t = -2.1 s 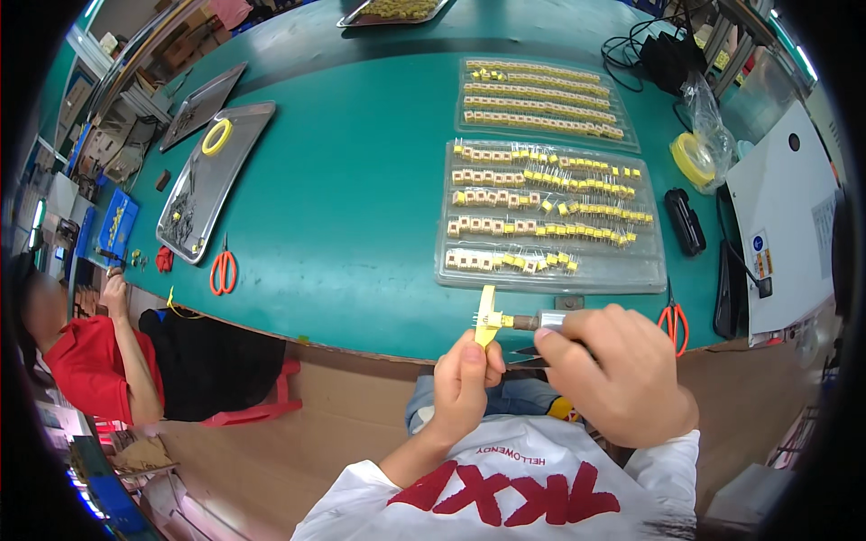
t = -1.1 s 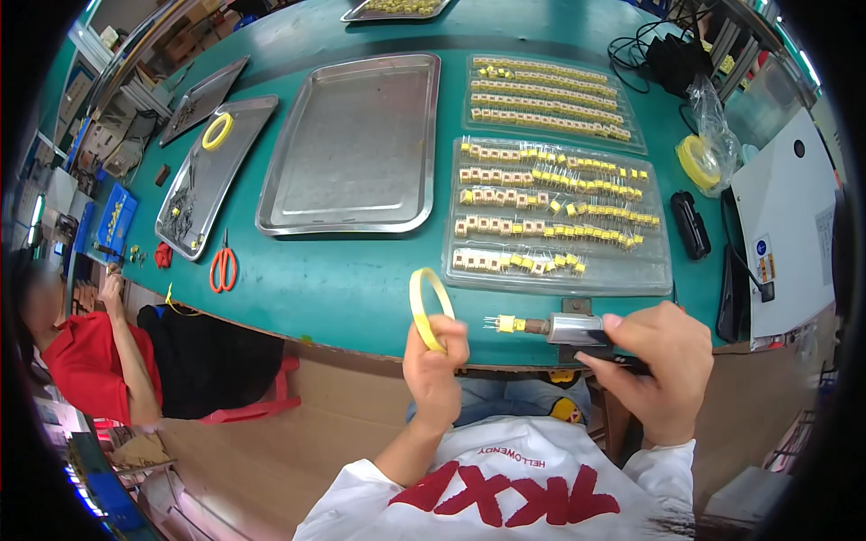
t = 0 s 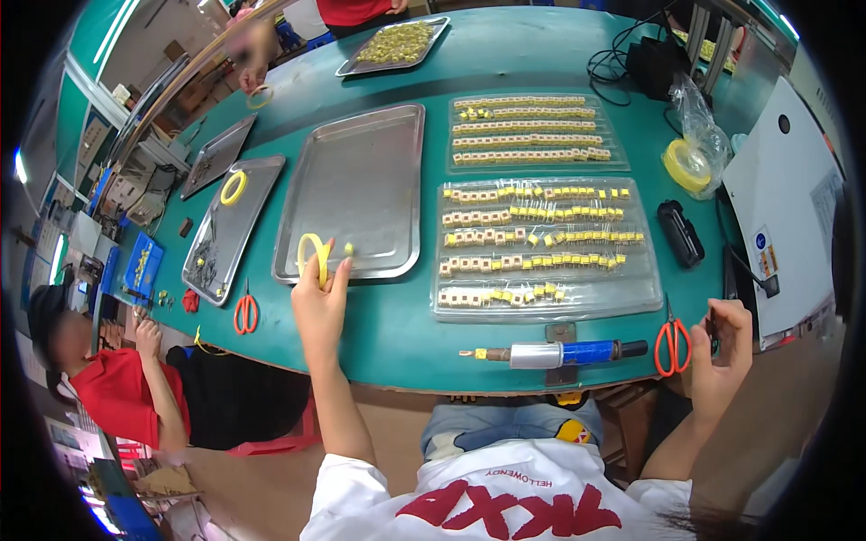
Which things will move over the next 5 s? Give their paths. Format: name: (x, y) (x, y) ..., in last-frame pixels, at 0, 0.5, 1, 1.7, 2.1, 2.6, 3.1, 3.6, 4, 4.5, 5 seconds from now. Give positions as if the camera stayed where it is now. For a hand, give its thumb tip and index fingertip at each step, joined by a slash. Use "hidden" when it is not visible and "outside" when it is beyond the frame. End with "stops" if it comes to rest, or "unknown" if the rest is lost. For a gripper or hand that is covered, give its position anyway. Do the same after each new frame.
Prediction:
yellow tape roll: (313, 258) (312, 301) (318, 347) (317, 376) (424, 421) (471, 426) (468, 442) (465, 465) (453, 479) (450, 466) (461, 454)
black thread snips: (712, 334) (703, 323) (653, 307) (586, 286) (618, 286) (566, 466) (570, 471) (567, 477) (557, 471) (543, 449) (556, 446)
large steel tray: (355, 193) (351, 217) (355, 260) stops
small yellow transformer with pins: (559, 295) (559, 295) (559, 295) (560, 293) (590, 282) (520, 439) (510, 464) (511, 487) (517, 484) (514, 462) (520, 459)
left hand: (343, 262)/(332, 247) (346, 312)/(336, 294) (348, 373)/(340, 351) (301, 447)/(273, 375) (404, 482)/(435, 450) (526, 452)/(525, 425) (510, 469)/(519, 449) (516, 485)/(515, 469) (523, 474)/(509, 467) (519, 454)/(512, 449) (529, 454)/(520, 443)
right hand: (694, 331)/(711, 306) (687, 318)/(701, 293) (646, 259)/(636, 250) (562, 306)/(581, 285) (596, 289)/(603, 276) (538, 454)/(525, 417) (527, 473)/(515, 451) (516, 491)/(509, 476) (525, 483)/(511, 477) (518, 459)/(508, 441) (526, 466)/(523, 446)

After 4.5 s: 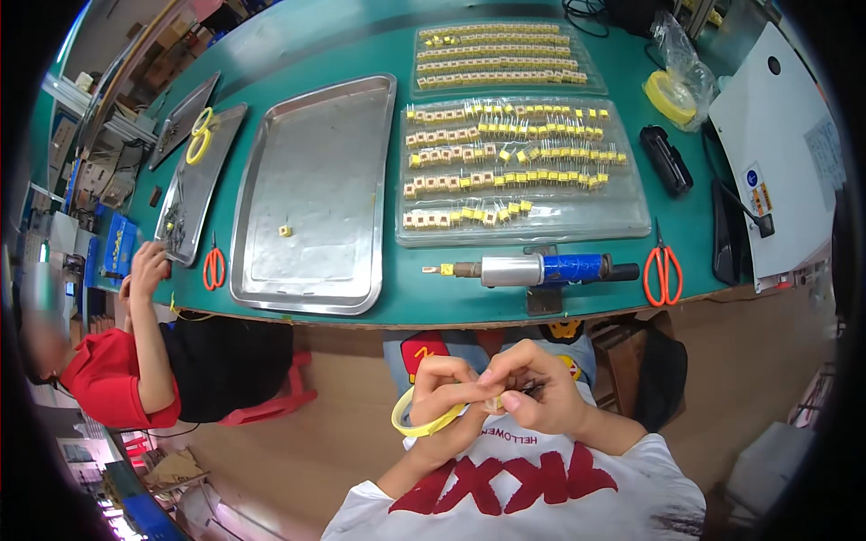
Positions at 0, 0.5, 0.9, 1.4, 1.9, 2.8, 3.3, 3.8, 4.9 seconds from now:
yellow tape roll: (428, 411) (438, 396) (443, 394) (440, 379) (447, 369) (445, 377) (440, 380) (433, 383) (428, 380)
black thread snips: (529, 387) (544, 383) (554, 378) (552, 368) (572, 378) (578, 365) (560, 360) (553, 354) (543, 367)
small yellow transformer with pins: (497, 403) (502, 398) (516, 393) (519, 367) (505, 378) (517, 391) (520, 381) (517, 377) (512, 371)
left hand: (503, 394)/(494, 389) (514, 394)/(503, 380) (523, 391)/(514, 378) (517, 376)/(510, 361) (514, 398)/(512, 369) (521, 407)/(517, 383) (519, 395)/(518, 377) (506, 384)/(509, 373) (505, 378)/(505, 368)
right hand: (501, 400)/(489, 378) (511, 408)/(506, 384) (520, 402)/(517, 379) (522, 385)/(521, 353) (524, 396)/(512, 368) (530, 404)/(521, 378) (525, 399)/(517, 375) (522, 375)/(510, 359) (516, 384)/(506, 360)

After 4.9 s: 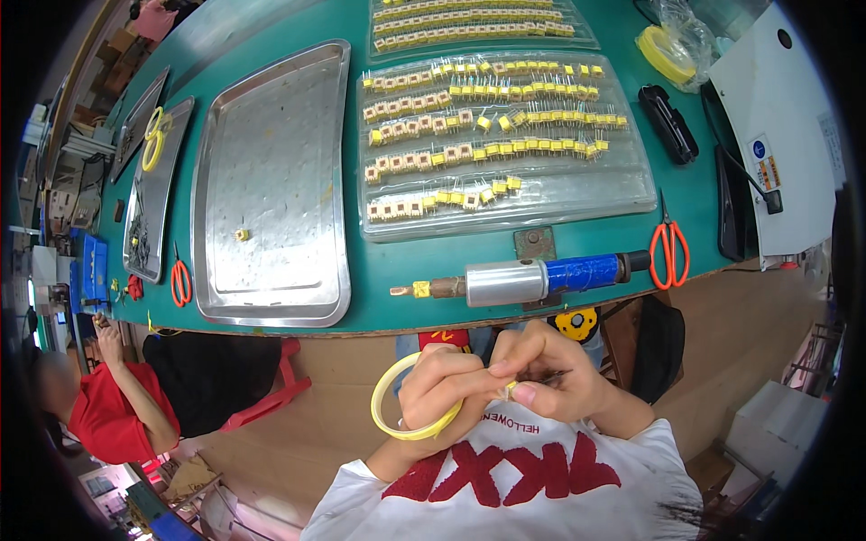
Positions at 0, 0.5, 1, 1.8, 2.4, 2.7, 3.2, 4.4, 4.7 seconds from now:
yellow tape roll: (417, 395) (417, 395) (417, 398) (416, 392) (410, 393) (400, 389) (399, 391) (344, 345) (356, 327)
black thread snips: (544, 376) (544, 375) (540, 371) (543, 367) (541, 370) (550, 364) (568, 396) (576, 403) (582, 377)
small yellow transformer with pins: (510, 388) (511, 391) (509, 388) (505, 389) (503, 385) (487, 374) (487, 369) (390, 307) (386, 300)
left hand: (502, 382)/(502, 377) (502, 384)/(502, 378) (496, 378)/(501, 375) (500, 387)/(494, 376) (496, 384)/(490, 370) (490, 374)/(480, 361) (485, 371)/(478, 357) (417, 310)/(395, 294) (416, 299)/(406, 285)
right hand: (515, 395)/(502, 372) (518, 396)/(506, 371) (512, 389)/(505, 368) (510, 405)/(494, 372) (510, 399)/(500, 372) (500, 388)/(484, 353) (509, 382)/(492, 375) (521, 371)/(504, 372) (541, 345)/(520, 341)

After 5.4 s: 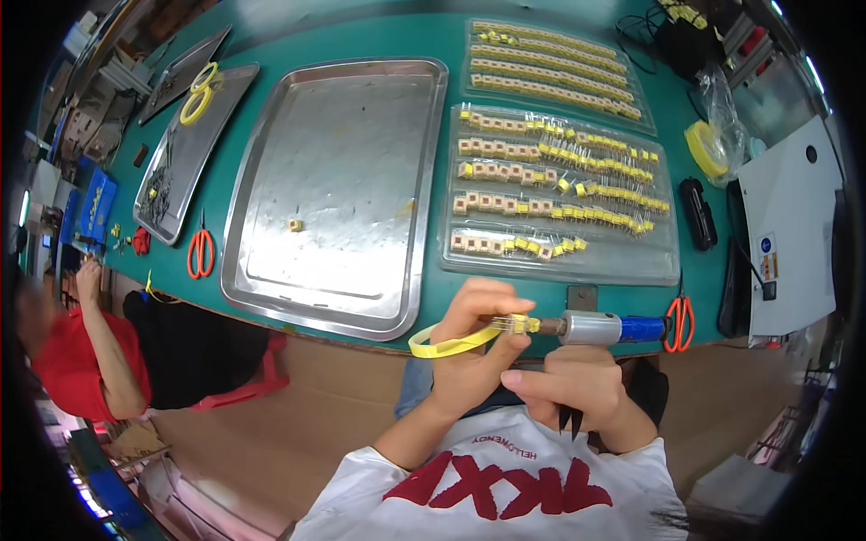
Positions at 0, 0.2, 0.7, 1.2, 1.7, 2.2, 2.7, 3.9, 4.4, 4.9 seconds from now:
yellow tape roll: (453, 339) (450, 362) (482, 378) (495, 346) (507, 339) (497, 330) (500, 328) (501, 308) (495, 349) (498, 343)
black thread snips: (570, 419) (577, 419) (570, 412) (572, 393) (583, 289) (552, 282) (595, 286) (599, 343) (670, 358) hidden
small yellow transformer with pins: (518, 323) (514, 324) (514, 324) (514, 324) (516, 332) (513, 341) (516, 354) (519, 338) (511, 323) (506, 318)
black crank handle of winding tool: (668, 325) (668, 325) (668, 325) hidden hidden hidden hidden hidden (663, 338) (664, 368)
left hand: (528, 332)/(521, 300) (524, 371)/(524, 330) (522, 421)/(542, 391) (514, 382)/(533, 383) (511, 360)/(547, 392) (515, 359)/(542, 376) (515, 364)/(543, 373) (516, 342)/(541, 347) (506, 384)/(516, 405) (496, 382)/(506, 406)
right hand: (530, 381)/(512, 376) (526, 404)/(510, 368) (532, 419)/(515, 390) (541, 381)/(535, 367) (541, 321)/(544, 311) (524, 323)/(531, 327) (549, 317)/(529, 303) (575, 340)/(555, 287) (648, 341)/(653, 332) (675, 395)/(695, 361)

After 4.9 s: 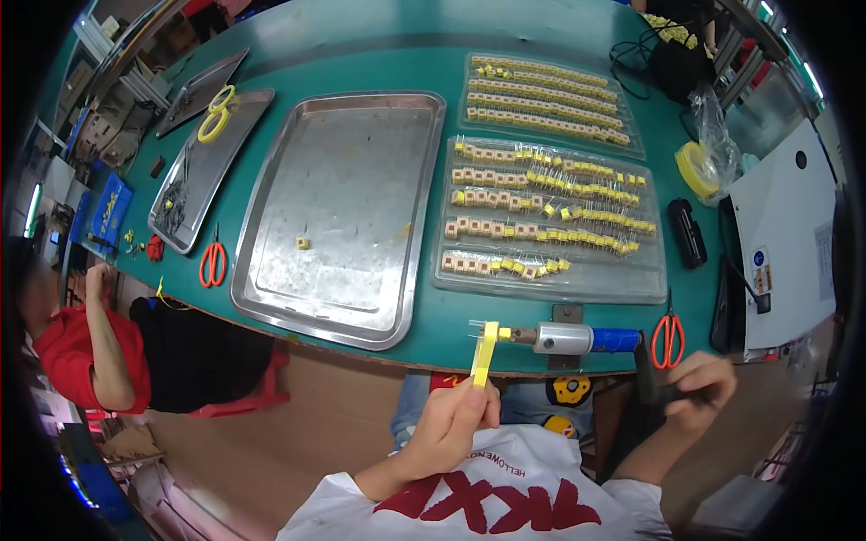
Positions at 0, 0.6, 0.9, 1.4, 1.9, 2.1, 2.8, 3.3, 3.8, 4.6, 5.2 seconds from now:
yellow tape roll: (483, 356) (482, 339) (483, 333) (484, 318) (486, 322) (487, 326) (443, 295) (196, 308) (358, 398) (454, 407) (452, 416)
black thread snips: hidden hidden hidden hidden (539, 359) (561, 349) (638, 307) (624, 273) (643, 271) (568, 408) (563, 396)
small yellow transformer with pins: (490, 331) (477, 346) (482, 346) (495, 343) (503, 338) (507, 339) (488, 342) (381, 308) (289, 271) stops
small yellow transformer with pins: (563, 264) (563, 264) (563, 264) (563, 264) (563, 264) (563, 264) (563, 264) (563, 264) (599, 257) (512, 423) (525, 420)
black crank handle of winding tool: (652, 383) (678, 330) (652, 377) (642, 379) hidden hidden hidden hidden hidden (645, 338) (645, 338)
left hand: (480, 392)/(491, 416) (475, 365)/(491, 395) (482, 363)/(495, 389) (487, 349)/(501, 363) (467, 345)/(501, 376) (474, 351)/(502, 382) (500, 346)/(484, 313) (216, 322)/(224, 304) (367, 433)/(379, 397) (516, 425)/(514, 407) (518, 410)/(528, 402)
right hand: (661, 407)/(681, 373) (697, 339)/(704, 315) (680, 411)/(687, 381) (647, 378)/(663, 378) (563, 371)/(557, 350) (549, 374)/(533, 355) (619, 323)/(633, 271) (597, 277)/(592, 251) (606, 288)/(615, 257) (527, 429)/(522, 412) (522, 426)/(523, 407)

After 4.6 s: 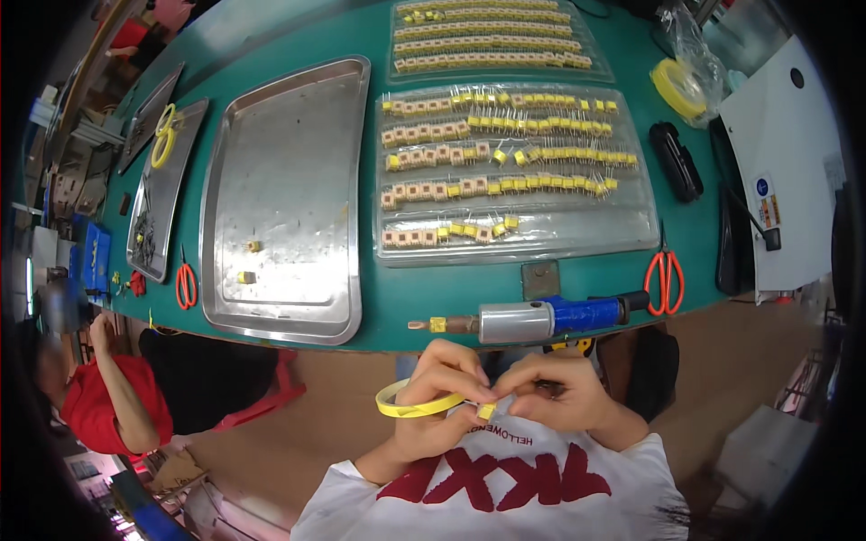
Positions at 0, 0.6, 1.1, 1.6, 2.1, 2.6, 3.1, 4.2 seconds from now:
black thread snips: (549, 388) (544, 373) (539, 381) (537, 379) (538, 365) (541, 366) (557, 383) (538, 376)
small yellow transformer with pins: (486, 410) (502, 404) (498, 399) (486, 398) (495, 384) (500, 385) (503, 380) (503, 398)
left hand: (491, 412)/(487, 392) (496, 391)/(501, 385) (489, 380)/(487, 385) (493, 390)/(484, 378) (496, 376)/(490, 366) (497, 379)/(482, 375) (501, 400)/(473, 358) (498, 394)/(495, 382)
right hand: (502, 416)/(498, 395) (499, 411)/(499, 389) (502, 396)/(490, 384) (496, 403)/(491, 382) (499, 400)/(487, 373) (500, 395)/(485, 369) (502, 386)/(497, 361) (504, 398)/(493, 376)

